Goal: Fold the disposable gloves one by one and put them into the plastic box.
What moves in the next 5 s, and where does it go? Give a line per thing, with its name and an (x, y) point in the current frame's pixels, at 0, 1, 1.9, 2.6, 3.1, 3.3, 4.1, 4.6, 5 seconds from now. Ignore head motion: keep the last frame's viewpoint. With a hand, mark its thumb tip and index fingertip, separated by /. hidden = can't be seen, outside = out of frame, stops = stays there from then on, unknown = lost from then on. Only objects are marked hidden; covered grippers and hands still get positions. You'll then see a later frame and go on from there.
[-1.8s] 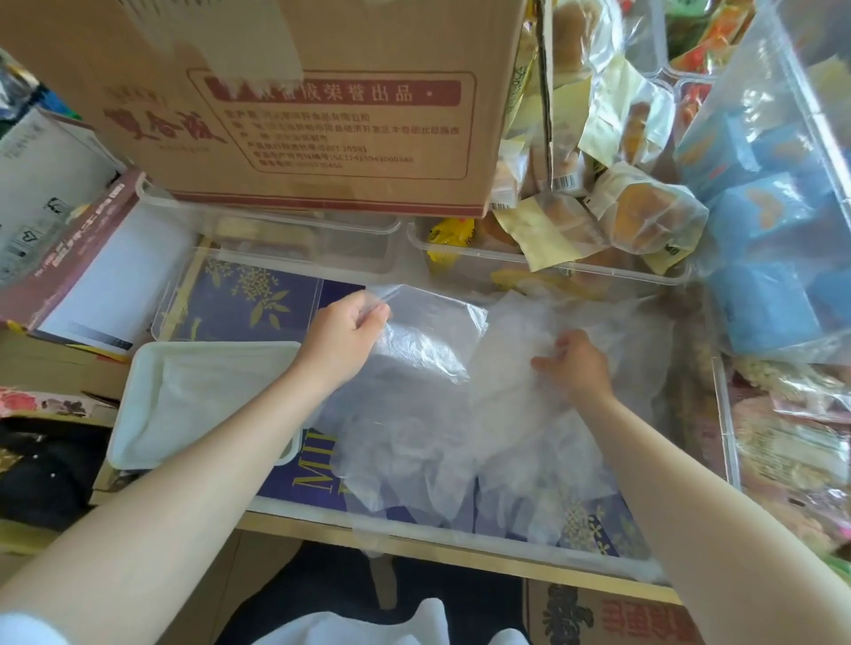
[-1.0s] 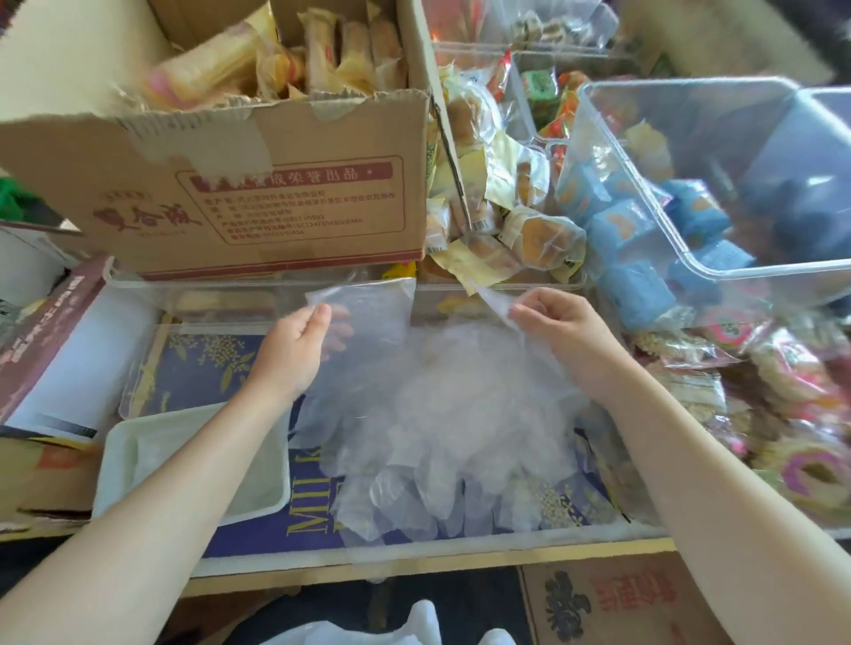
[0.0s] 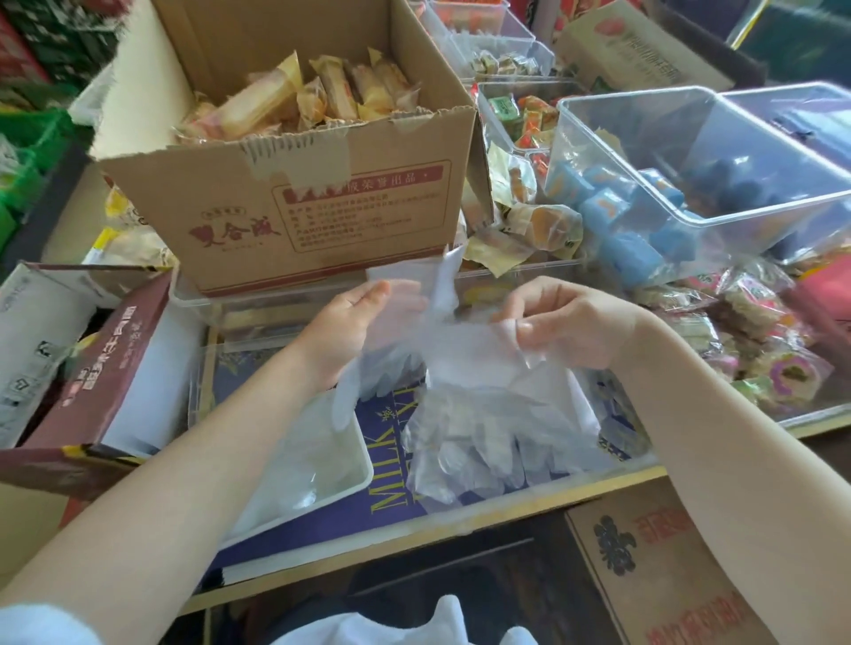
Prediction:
stack of clear disposable gloves: (392, 326) (401, 337) (411, 377) (413, 364) (445, 360) (462, 337) (457, 369) (430, 374) (422, 374)
clear disposable glove: (485, 359) (440, 357) (425, 384) (433, 364) hidden hidden hidden hidden hidden
left hand: (385, 287)/(421, 292) (347, 294)/(365, 286) (409, 323)/(437, 322) (386, 325)/(416, 315) (403, 354)/(425, 347) (426, 379)/(422, 405) (431, 319)/(444, 325) (399, 341)/(409, 333) (389, 334)/(397, 335)
right hand: (507, 337)/(508, 343) (501, 320)/(484, 308) (410, 318)/(435, 339) (441, 305)/(480, 259) (471, 308)/(478, 306) (495, 287)/(488, 286) (505, 335)/(504, 339) (533, 365)/(537, 351) (525, 369)/(534, 368)

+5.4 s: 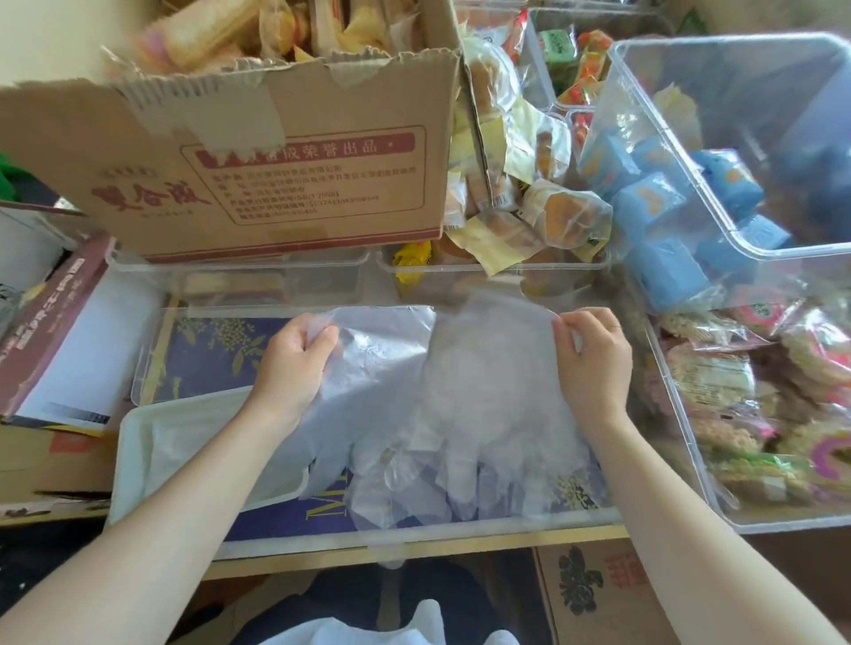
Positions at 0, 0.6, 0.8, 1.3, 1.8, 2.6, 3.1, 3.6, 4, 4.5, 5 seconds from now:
stack of clear disposable gloves: (362, 379) (340, 400) (336, 393) (311, 391) (356, 342) (376, 386) (407, 392) (447, 364) (469, 366) (427, 411) (367, 399)
clear disposable glove: (499, 372) (476, 417) (472, 406) (447, 388) (413, 361) (390, 395) hidden hidden hidden hidden hidden
left hand: (330, 324)/(337, 331) (309, 346)/(317, 350) (300, 343)/(308, 346) (275, 335)/(294, 348) (372, 314)/(375, 329) (404, 386)/(422, 364) (392, 345)/(417, 361) (408, 375)/(415, 374) (410, 384)/(397, 406) (391, 343)/(393, 350) (341, 348)/(347, 351)
right hand: (560, 319)/(556, 330) (414, 497)/(431, 472) (437, 403)/(442, 390) (454, 363)/(461, 352) (410, 331)/(415, 349) (407, 364)/(381, 361) (469, 326)/(483, 317) (488, 330)/(490, 327) (517, 320)/(515, 330) (474, 359)/(470, 372) (522, 382)/(534, 360)

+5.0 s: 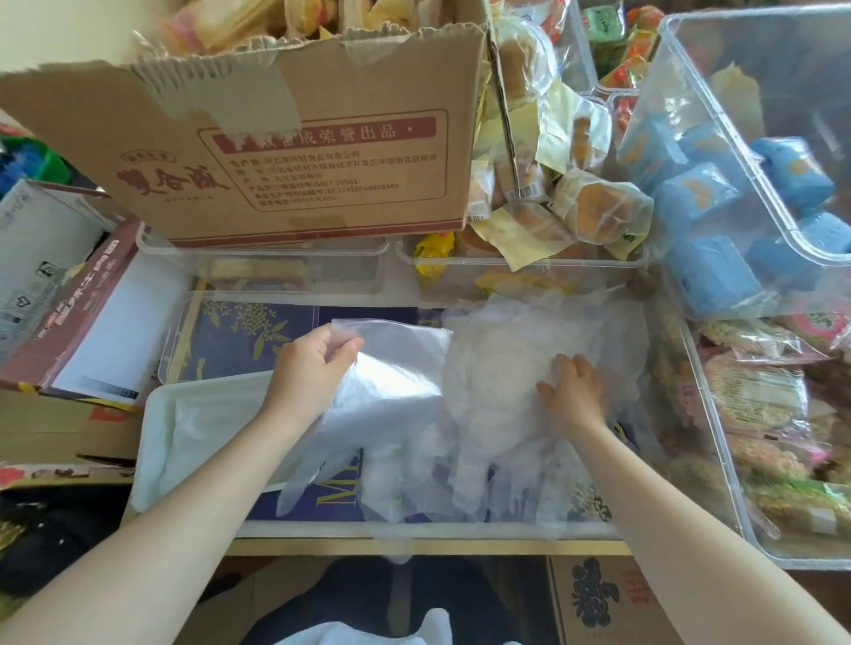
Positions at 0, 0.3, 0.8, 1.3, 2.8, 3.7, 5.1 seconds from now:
stack of clear disposable gloves: (379, 392) (380, 392) (364, 375) (351, 372) (315, 369) (299, 330) (343, 377)
clear disposable glove: hidden (532, 394) (527, 386) (506, 388) (339, 365) (317, 347) (365, 382)
left hand: (356, 339)/(361, 343) (351, 335)/(354, 344) (326, 303)/(343, 319) (319, 290)/(331, 313) (292, 299)/(312, 326) (266, 266)/(288, 288) (314, 323)/(311, 344)
right hand: (543, 383)/(557, 360) (561, 388)/(573, 377) (577, 324)/(583, 353) (517, 341)/(529, 273) (388, 306)/(391, 329) (344, 378)/(355, 373) (393, 364)/(400, 384)

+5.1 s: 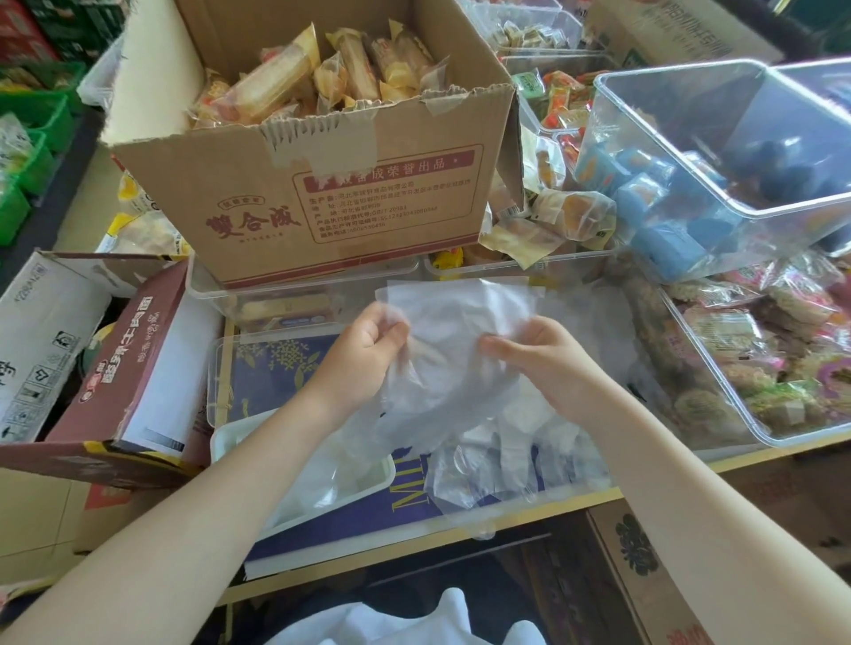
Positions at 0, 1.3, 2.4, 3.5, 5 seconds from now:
stack of clear disposable gloves: (439, 359) (429, 384) (392, 380) (434, 341) (423, 345)
clear disposable glove: hidden hidden (518, 393) (551, 394) (429, 385)
left hand: (405, 320)/(410, 335) (399, 327)/(391, 333) (355, 328)/(344, 351) (399, 286)/(397, 304) (417, 294)/(413, 308)
right hand: (477, 341)/(489, 355) (552, 390)/(563, 366) (505, 427)/(499, 428) (582, 335)/(577, 340) (447, 396)/(427, 415)

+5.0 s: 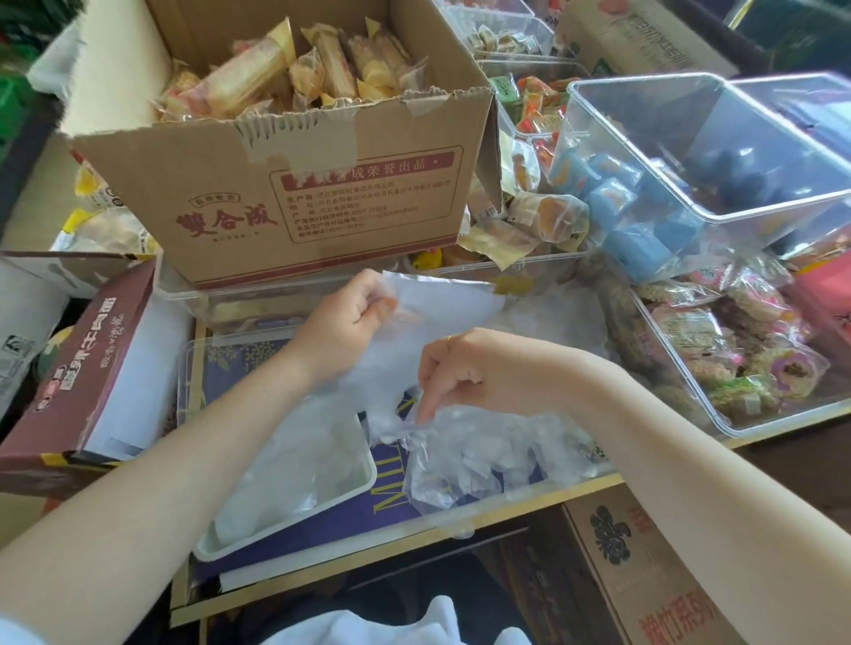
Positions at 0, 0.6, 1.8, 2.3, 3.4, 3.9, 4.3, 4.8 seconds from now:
stack of clear disposable gloves: (406, 346) (396, 412) (453, 413) (478, 367) (455, 366) (446, 362) (452, 338) (498, 319)
clear disposable glove: (412, 386) (409, 411) hidden hidden hidden hidden hidden hidden
clear disposable glove: hidden hidden hidden hidden hidden (534, 367) (578, 300) (533, 278)
left hand: (399, 294)/(395, 308) (435, 351)/(461, 349) (383, 418)/(376, 438) (432, 330)/(447, 341) (403, 326)/(401, 354) (405, 326)/(399, 356) (404, 296)/(411, 324) (450, 280)/(470, 296)
right hand: (431, 397)/(411, 416) (416, 363)/(395, 326) (476, 338)/(470, 339) (500, 306)/(499, 318) (534, 371)/(537, 356) (542, 350)/(558, 364) (569, 291)/(571, 296) (559, 289)/(565, 277)

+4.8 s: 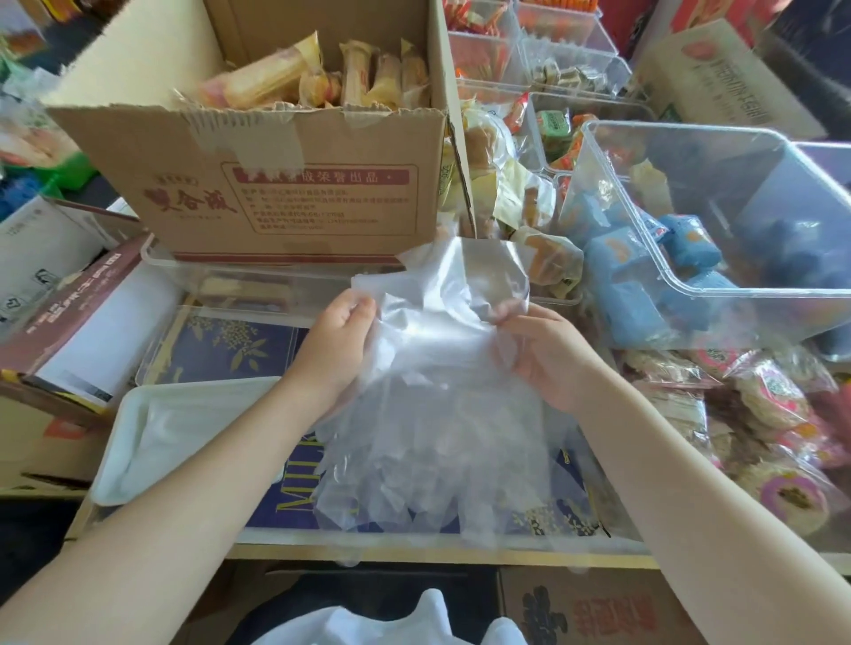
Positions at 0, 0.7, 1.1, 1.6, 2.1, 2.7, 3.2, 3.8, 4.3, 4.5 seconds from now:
stack of clear disposable gloves: (412, 346) (403, 355) (428, 375) (443, 346) (427, 354) (444, 364) (435, 369) (393, 421) (368, 418) (364, 413)
clear disposable glove: (465, 313) (436, 355) (435, 388) hidden hidden hidden hidden hidden hidden hidden
left hand: (371, 296)/(385, 315) (374, 302)/(383, 320) (411, 327)/(426, 341) (414, 330)/(435, 347) (402, 332)/(427, 337) (391, 376)/(397, 386) (397, 389)/(388, 393) (362, 348)/(351, 354) (339, 342)/(342, 350) (341, 340)/(335, 353)
right hand: (496, 331)/(494, 318) (462, 348)/(446, 350) (443, 380)/(413, 337) (392, 416)/(382, 338) (479, 340)/(474, 331) (490, 340)/(492, 347) (485, 350)/(500, 360) (452, 417)/(458, 418) (515, 411)/(531, 403) (503, 396)/(527, 382)

